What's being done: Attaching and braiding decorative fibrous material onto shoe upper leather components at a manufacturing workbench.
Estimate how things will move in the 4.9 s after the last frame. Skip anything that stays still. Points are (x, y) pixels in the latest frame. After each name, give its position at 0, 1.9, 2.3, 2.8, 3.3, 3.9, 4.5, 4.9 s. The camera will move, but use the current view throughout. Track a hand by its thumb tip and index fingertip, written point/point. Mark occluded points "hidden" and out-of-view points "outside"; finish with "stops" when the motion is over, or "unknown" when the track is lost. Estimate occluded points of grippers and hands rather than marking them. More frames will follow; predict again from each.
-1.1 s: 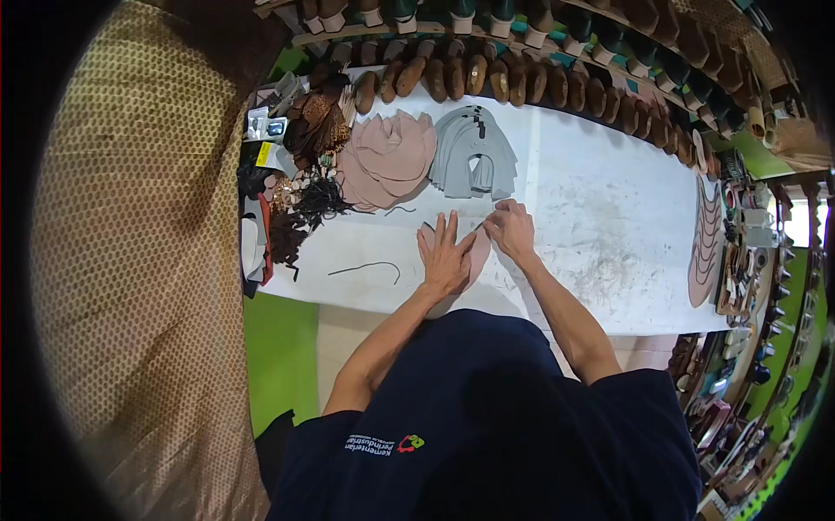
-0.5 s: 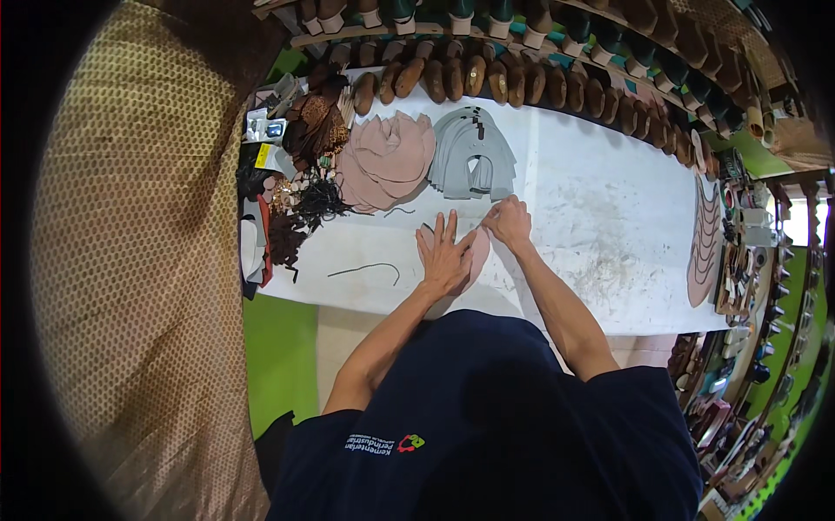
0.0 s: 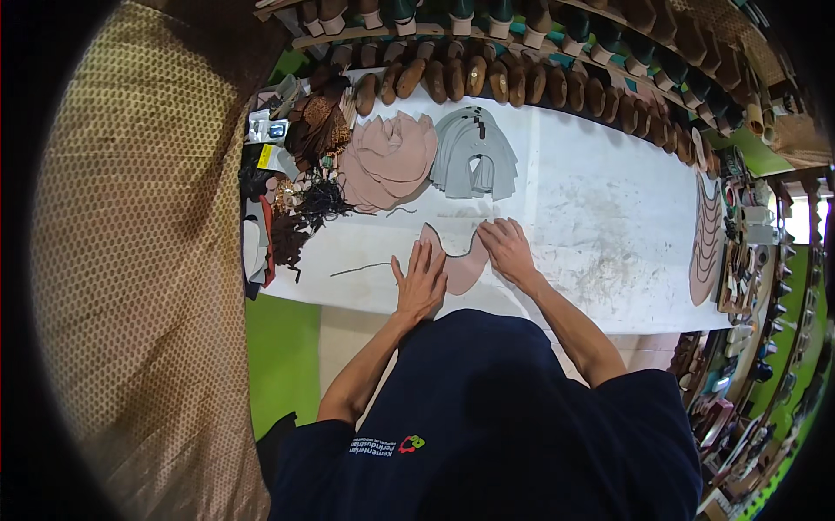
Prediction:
pink U-shaped leather shoe upper: (458, 272) (444, 270) (440, 265) (442, 263) (448, 268) (454, 266) (534, 293) (625, 334)
left hand: (443, 276)/(443, 252) (437, 261)/(442, 236) (432, 256)/(435, 222) unknown
right hand: (488, 244)/(480, 228) (447, 253)/(452, 253) (444, 270)/(450, 253) (446, 270)/(450, 247) (474, 265)/(487, 249) (488, 256)/(492, 257) (566, 294)/(570, 292) (646, 340)/(648, 339)

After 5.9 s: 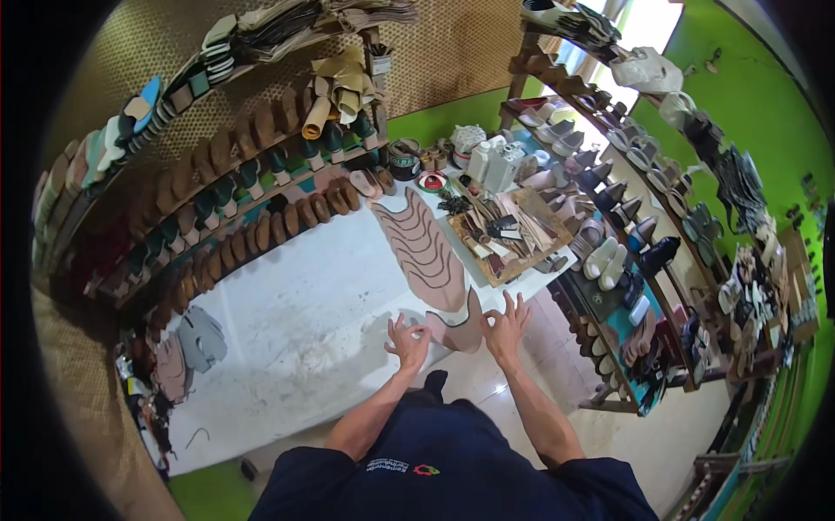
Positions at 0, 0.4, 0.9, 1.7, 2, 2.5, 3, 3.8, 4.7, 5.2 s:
pink U-shaped leather shoe upper: (461, 335) (455, 318) (456, 313) stops
left hand: (431, 332)/(428, 334) (420, 315)/(417, 317) (416, 309)/(413, 312) (413, 308)/(410, 311) (412, 308)/(404, 306) (449, 331)/(438, 319) (449, 330)/(431, 311) unknown
right hand: (482, 319)/(484, 317) (472, 299)/(476, 298) (469, 293)/(472, 291) (464, 308)/(464, 302) (463, 311)/(462, 301) (463, 316)/(463, 301) (457, 314)/(454, 293) (352, 390)/(342, 376) (228, 390)/(227, 383) (195, 364)/(192, 361)

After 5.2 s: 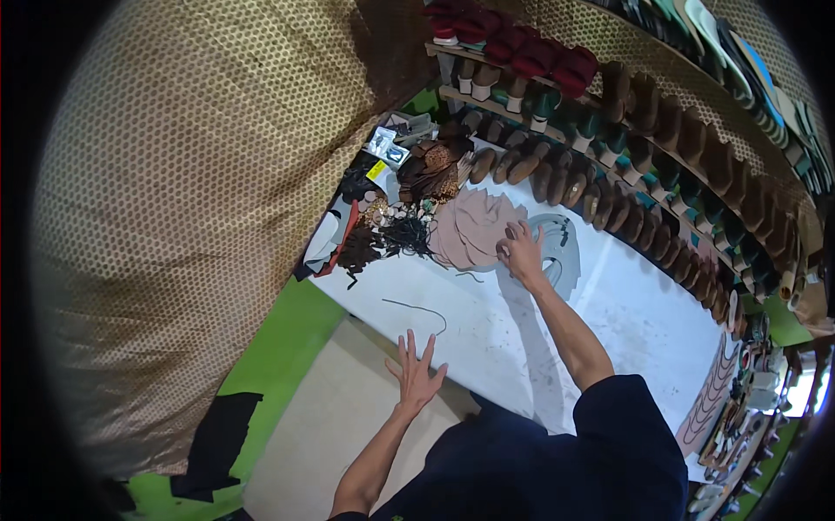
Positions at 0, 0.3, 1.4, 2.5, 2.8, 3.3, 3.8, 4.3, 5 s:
pink U-shaped leather shoe upper: (479, 233) (483, 229) (524, 167) (491, 348) (498, 349) (498, 349) (498, 349) (504, 340) (490, 333)
thin black trim strip: (423, 309) (423, 309) (423, 309) (426, 309) (414, 305) (435, 317) (500, 345) (490, 322) (491, 308)
right hand: (502, 254)/(501, 248) (503, 232)/(504, 229) (538, 155)/(544, 153) (473, 350)/(482, 347) (440, 326)/(450, 324) (469, 341)/(476, 339) (515, 378)/(523, 375) (481, 327)/(486, 325) (491, 311)/(494, 310)

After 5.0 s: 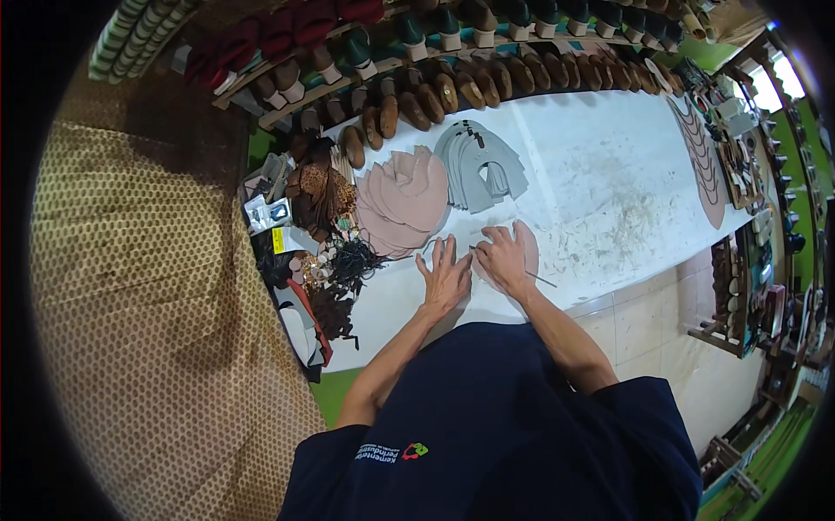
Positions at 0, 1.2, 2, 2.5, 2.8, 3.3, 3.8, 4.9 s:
pink U-shaped leather shoe upper: (496, 271) (497, 275) (495, 274) (494, 276) (493, 276) (496, 277) (503, 281) (513, 282)
thin black trim strip: (476, 251) (493, 255) (493, 258) (492, 261) (492, 261) (493, 264) (501, 268) (506, 270)
right hand: (477, 251)/(479, 248) (503, 261)/(506, 258) (501, 264)/(505, 263) (499, 267)/(503, 267) (498, 268)/(501, 267) (498, 267)/(502, 267) (508, 276)/(513, 268) (520, 275)/(525, 274)

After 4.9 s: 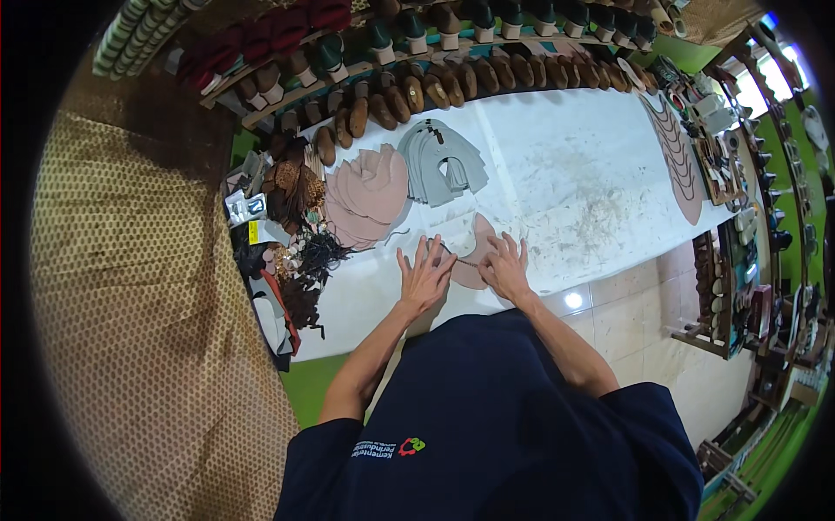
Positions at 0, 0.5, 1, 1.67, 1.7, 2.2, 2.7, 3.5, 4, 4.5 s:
right hand: (481, 268)/(486, 268) (483, 257)/(487, 256) (482, 254)/(485, 252) (482, 252)/(485, 251) (481, 253)/(485, 251) (481, 255)/(486, 252) (481, 255)/(485, 252) (487, 256)/(496, 249) (484, 266)/(489, 253) (487, 266)/(489, 253)

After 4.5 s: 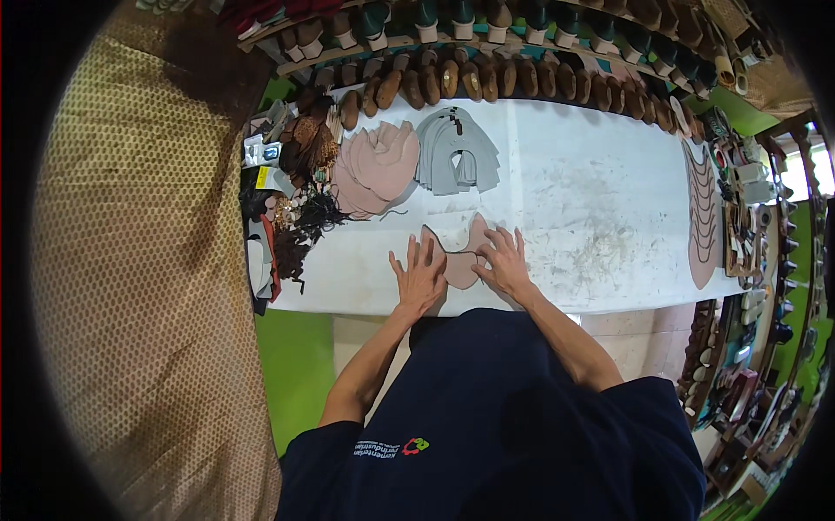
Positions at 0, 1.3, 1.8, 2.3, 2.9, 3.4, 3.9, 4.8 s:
left hand: (441, 275)/(443, 257) (442, 268)/(443, 247) (443, 270)/(444, 247) (446, 272)/(449, 249) (454, 274)/(455, 250) (455, 275)/(458, 250) stops
right hand: (474, 267)/(481, 254) (474, 263)/(478, 260) (475, 259)/(479, 257) (475, 254)/(479, 251) stops

